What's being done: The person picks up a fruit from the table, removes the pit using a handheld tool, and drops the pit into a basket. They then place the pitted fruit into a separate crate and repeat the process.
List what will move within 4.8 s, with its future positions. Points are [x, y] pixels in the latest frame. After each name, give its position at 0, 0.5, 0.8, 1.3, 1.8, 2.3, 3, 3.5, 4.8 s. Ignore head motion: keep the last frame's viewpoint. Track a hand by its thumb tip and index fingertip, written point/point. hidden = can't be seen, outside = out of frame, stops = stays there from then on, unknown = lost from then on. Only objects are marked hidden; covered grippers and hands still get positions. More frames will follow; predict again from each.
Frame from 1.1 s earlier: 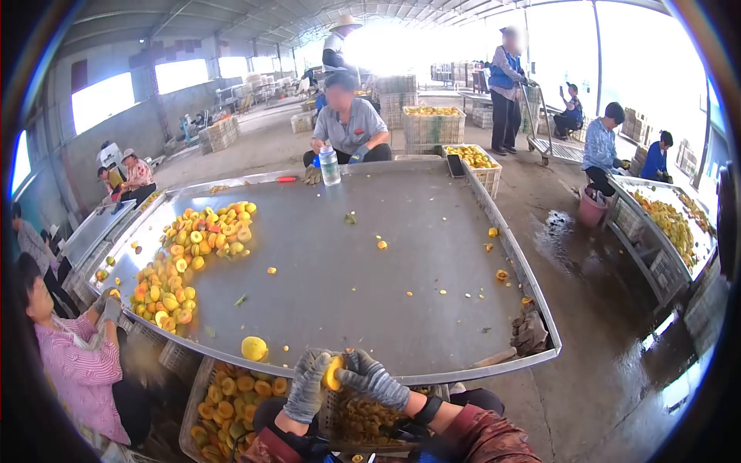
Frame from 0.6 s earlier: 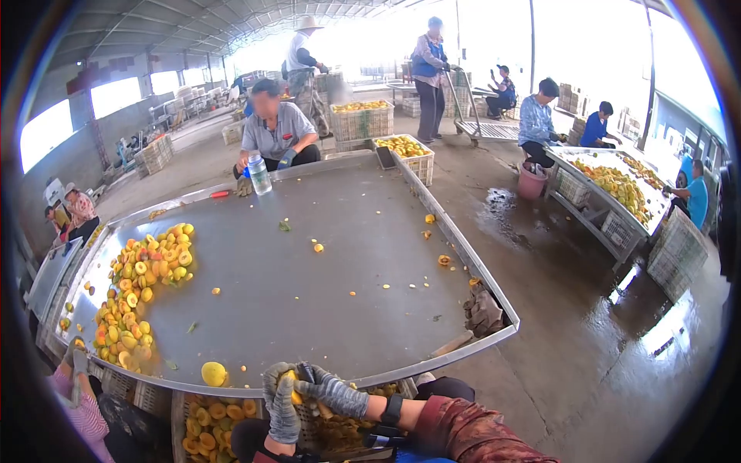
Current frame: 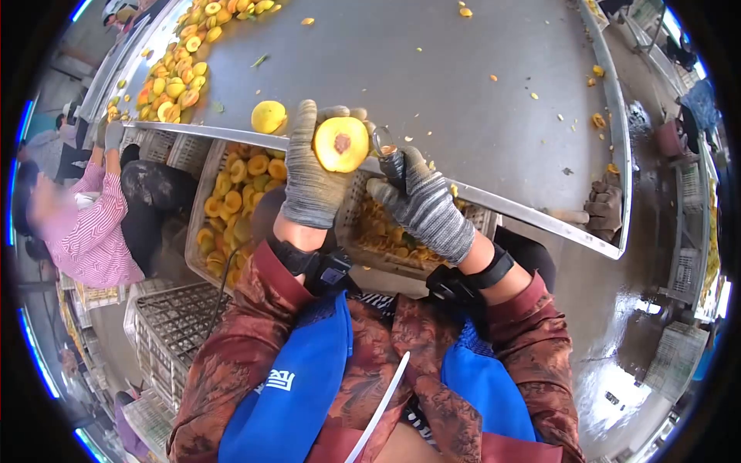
yellow peach half: [342, 144] [354, 158] [359, 165] [361, 174] [366, 175] [365, 165] [359, 163] [356, 163] [385, 165]
black-handled pitting tool: [393, 167] [378, 176] [376, 182] [371, 193] [368, 201] [369, 192] [370, 203] stops
left hand: [307, 106]/[345, 114] [320, 118]/[358, 126] [333, 125]/[368, 133] [368, 158]/[374, 139] [367, 142]/[379, 145] [363, 129]/[377, 135] [381, 156]/[378, 145] [375, 162]/[375, 153] [402, 167]/[397, 159]
right hand: [374, 185]/[391, 158] [364, 192]/[377, 155] [363, 201]/[375, 160] [356, 212]/[371, 171] [356, 227]/[356, 197] [353, 223]/[354, 194] [351, 226]/[347, 199] [353, 227]/[351, 193] [355, 227]/[354, 176]

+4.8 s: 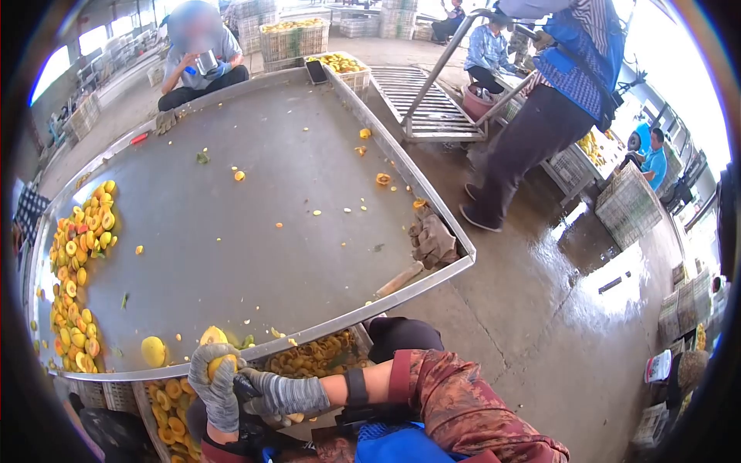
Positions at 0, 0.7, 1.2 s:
right hand: [246, 408]/[225, 374] [247, 408]/[233, 390] [244, 410]/[236, 398]

